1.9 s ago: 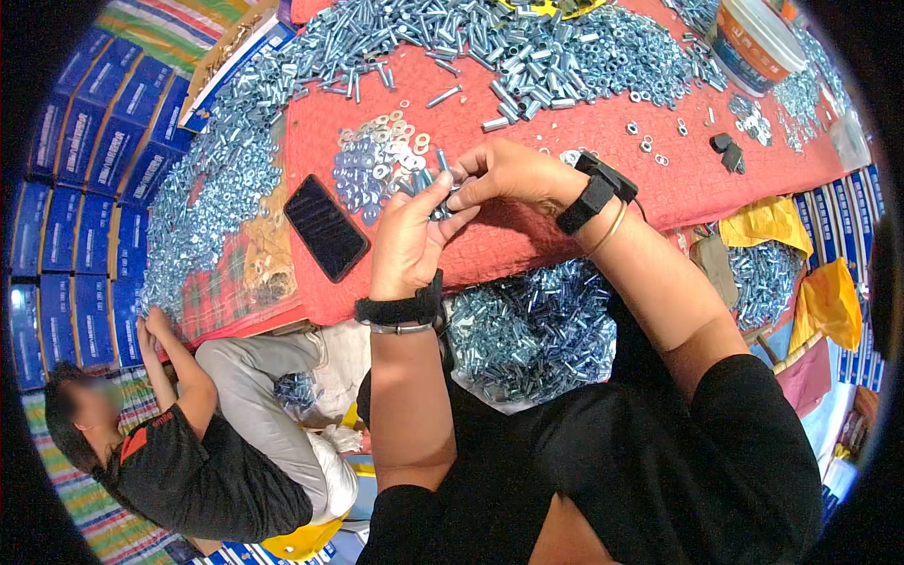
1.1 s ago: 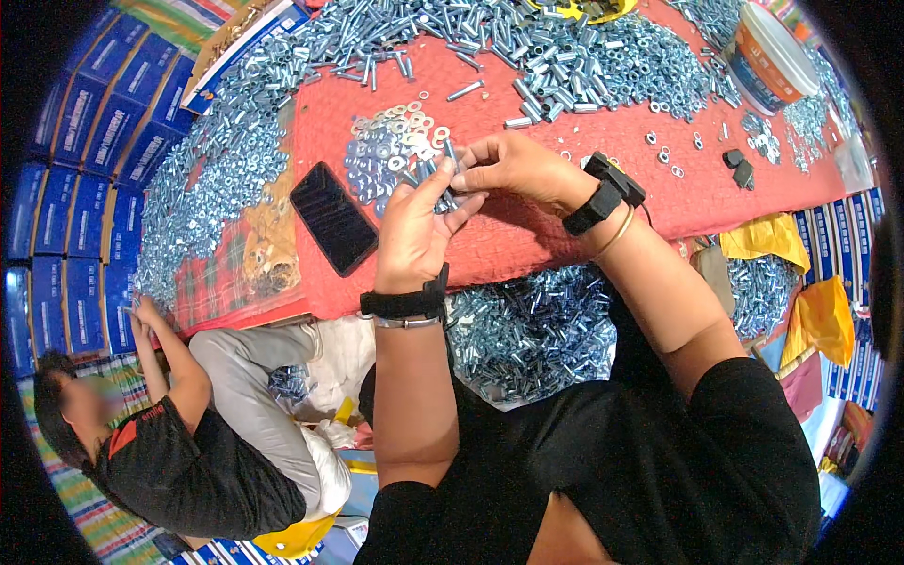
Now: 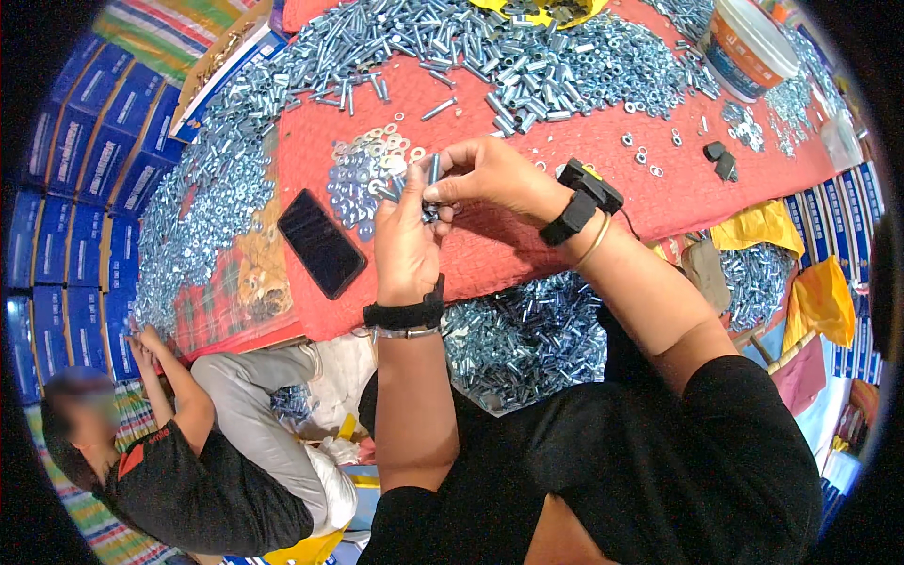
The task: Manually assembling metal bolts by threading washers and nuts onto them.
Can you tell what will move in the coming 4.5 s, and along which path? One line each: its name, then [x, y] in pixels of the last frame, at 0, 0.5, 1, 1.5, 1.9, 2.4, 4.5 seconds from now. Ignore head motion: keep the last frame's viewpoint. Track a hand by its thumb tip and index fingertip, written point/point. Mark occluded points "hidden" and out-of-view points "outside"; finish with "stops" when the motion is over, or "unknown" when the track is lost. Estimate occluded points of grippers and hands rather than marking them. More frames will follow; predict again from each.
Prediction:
bunch of steel bolts: [421, 194] [407, 196] [405, 205] [434, 211] hidden hidden [339, 217]
left hand: [419, 165]/[440, 167] [400, 164]/[417, 178] [393, 184]/[406, 200] [444, 222]/[423, 204] [438, 183]/[455, 207] [510, 175]/[496, 188] [359, 222]/[356, 184]
right hand: [434, 196]/[432, 193] [412, 163]/[418, 164] [397, 167]/[408, 171] [426, 173]/[427, 189] [434, 164]/[439, 160] [456, 160]/[460, 160] [792, 286]/[803, 267]

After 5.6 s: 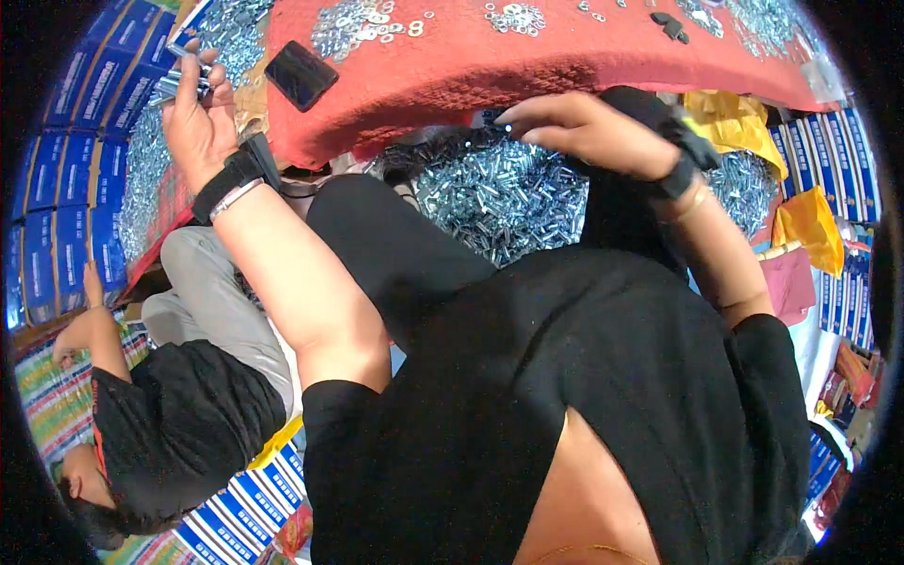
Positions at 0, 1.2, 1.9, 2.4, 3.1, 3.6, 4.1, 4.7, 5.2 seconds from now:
bunch of steel bolts: [186, 78] [179, 165] [186, 145] hidden hidden hidden [234, 120] [261, 63] [301, 31]
red and clear plastic bag: hidden hidden hidden [419, 159] [374, 151] [390, 143] [381, 171] [410, 161] [435, 154]
left hand: [183, 65]/[193, 49] [176, 144]/[179, 136] [187, 128]/[188, 118] [219, 93]/[231, 105] [222, 81]/[244, 101] [256, 50]/[279, 70] [254, 67]/[272, 67] [268, 52]/[267, 50] [303, 27]/[293, 19]
right hand: [531, 138]/[506, 124] [467, 129]/[471, 124] [451, 122]/[454, 117] [395, 204]/[395, 206] [361, 165]/[364, 173] [386, 175]/[393, 182] [429, 167]/[427, 166] [461, 156]/[487, 132] [433, 126]/[430, 131]

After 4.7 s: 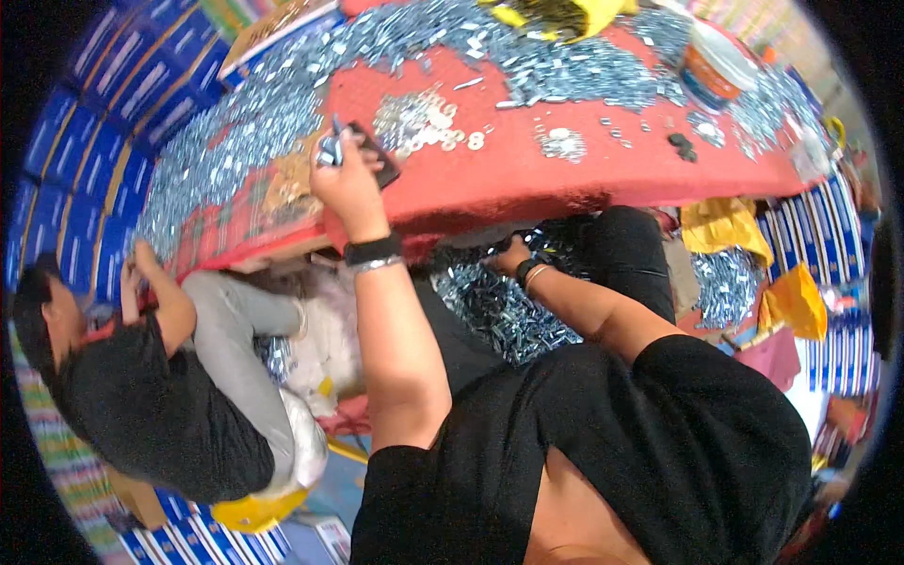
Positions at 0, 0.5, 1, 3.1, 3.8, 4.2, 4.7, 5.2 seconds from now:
bunch of steel bolts: [331, 145] [378, 125] [381, 115] [353, 128] [413, 125] [408, 124] [431, 134] [440, 128]
red and clear plastic bag: [449, 265] [476, 259] stops
left hand: [341, 136]/[337, 132] [382, 123]/[373, 111] [392, 124]/[381, 117] [362, 114]/[366, 112] [429, 117]/[433, 120] [424, 119]/[425, 121] [434, 118]/[436, 122] [457, 127]/[459, 130]
right hand: [481, 263]/[505, 241] [453, 229]/[450, 234] [447, 239]/[445, 245] [573, 93]/[558, 99] [497, 120]/[491, 115] [492, 131]/[492, 125] [459, 140]/[460, 139] [477, 102]/[480, 99]

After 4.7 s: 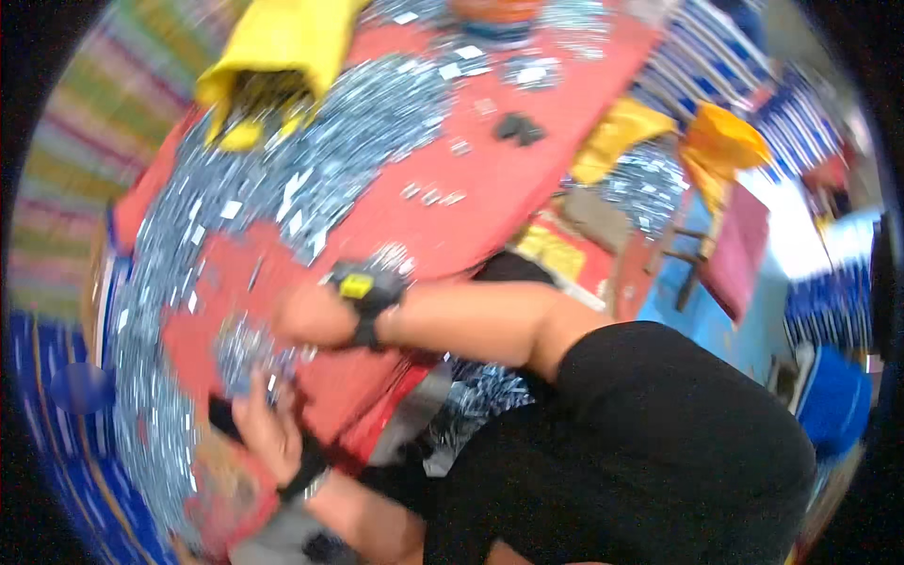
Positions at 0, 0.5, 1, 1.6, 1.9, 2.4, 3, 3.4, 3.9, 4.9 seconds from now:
bunch of steel bolts: [268, 384] [270, 364] [261, 371] [272, 358] [275, 357] [276, 353] [274, 353] [276, 350] [278, 347] [309, 348]
steel bolt sleeve: hidden hidden hidden [291, 235] [266, 278] [272, 313] [279, 328] [291, 333] [285, 334] [325, 340]
steel bolt sleeve: hidden hidden [322, 281] [322, 281] [322, 281] hidden hidden hidden hidden [293, 337]
left hand: [257, 369]/[263, 361] [282, 354]/[287, 349] [272, 361]/[278, 356] [284, 351]/[289, 346] [287, 351]/[292, 346] [288, 344]/[294, 335] [287, 344]/[291, 333] [291, 342]/[296, 333] [291, 341]/[297, 330] [330, 353]/[331, 342]
right hand: [299, 330]/[300, 326] [275, 311]/[276, 300] [291, 272]/[296, 262] [318, 245]/[312, 240] [269, 286]/[258, 268] [270, 311]/[261, 304] [270, 314]/[275, 306] [274, 320]/[290, 308] [316, 282]/[315, 263] [295, 321]/[282, 322]

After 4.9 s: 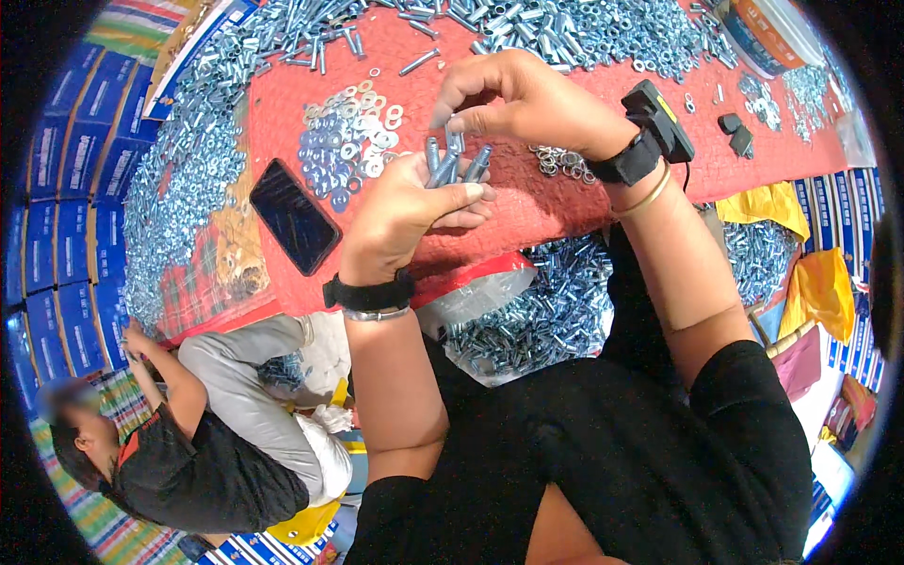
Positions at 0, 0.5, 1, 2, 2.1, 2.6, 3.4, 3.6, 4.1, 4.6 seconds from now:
bunch of steel bolts: [452, 165] [445, 162] [418, 164] [420, 130] [418, 133] [432, 138] [472, 160] [476, 161] [490, 155] [478, 164]
left hand: [478, 184]/[477, 175] [469, 178]/[468, 162] [451, 189]/[446, 147] [439, 134]/[444, 124] [440, 134]/[445, 124] [455, 140]/[458, 133] [494, 180]/[496, 171] [499, 181]/[498, 170] [512, 178]/[512, 164] [508, 174]/[511, 156]
right hand: [460, 127]/[443, 120] [452, 141]/[432, 126] [424, 163]/[399, 137] [586, 60]/[584, 50] [580, 64]/[580, 53] [561, 75]/[572, 70] [507, 126]/[504, 101] [508, 133]/[499, 111] [489, 124]/[475, 120] [489, 147]/[478, 133]

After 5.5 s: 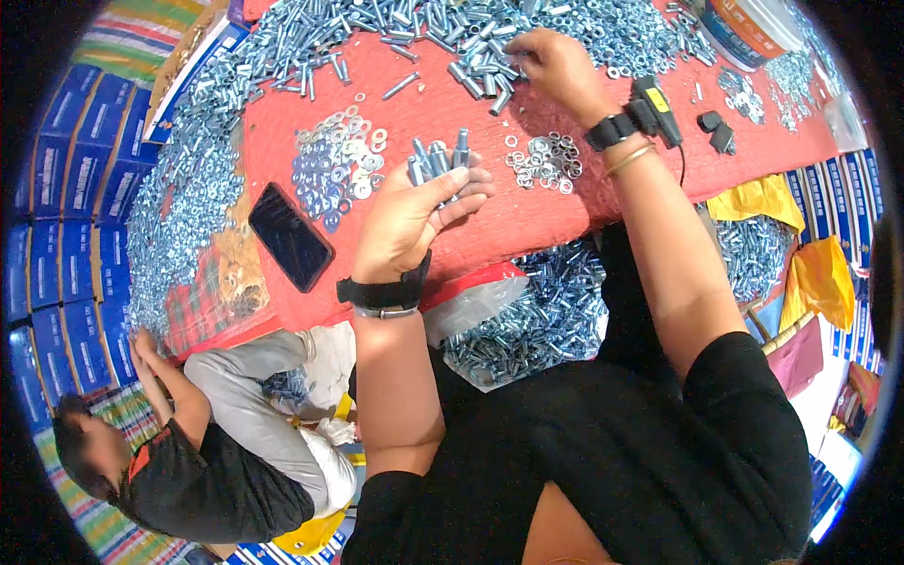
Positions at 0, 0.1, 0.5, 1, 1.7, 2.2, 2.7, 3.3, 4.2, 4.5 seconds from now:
bunch of steel bolts: [439, 160] [432, 167] [447, 169] [442, 176] [452, 192] [451, 205] [451, 220] [402, 164] [396, 170] [407, 168]
steel bolt sleeve: [511, 55] [471, 63] [430, 153] [426, 169] hidden hidden hidden hidden hidden hidden
left hand: [458, 168]/[468, 158] [454, 176]/[463, 167] [469, 178]/[469, 162] [468, 179]/[470, 158] [480, 201]/[480, 186] [471, 213]/[485, 181] [456, 204]/[472, 193] [418, 163]/[432, 155] [414, 172]/[418, 169] [424, 175]/[429, 170]
right hand: [517, 57]/[511, 46] [484, 60]/[476, 57] [448, 135]/[433, 128] [440, 159]/[422, 146] [448, 178]/[429, 166] [431, 185]/[419, 171] [429, 190]/[419, 175] [549, 69]/[560, 61] [511, 136]/[499, 126] [511, 143]/[503, 134]

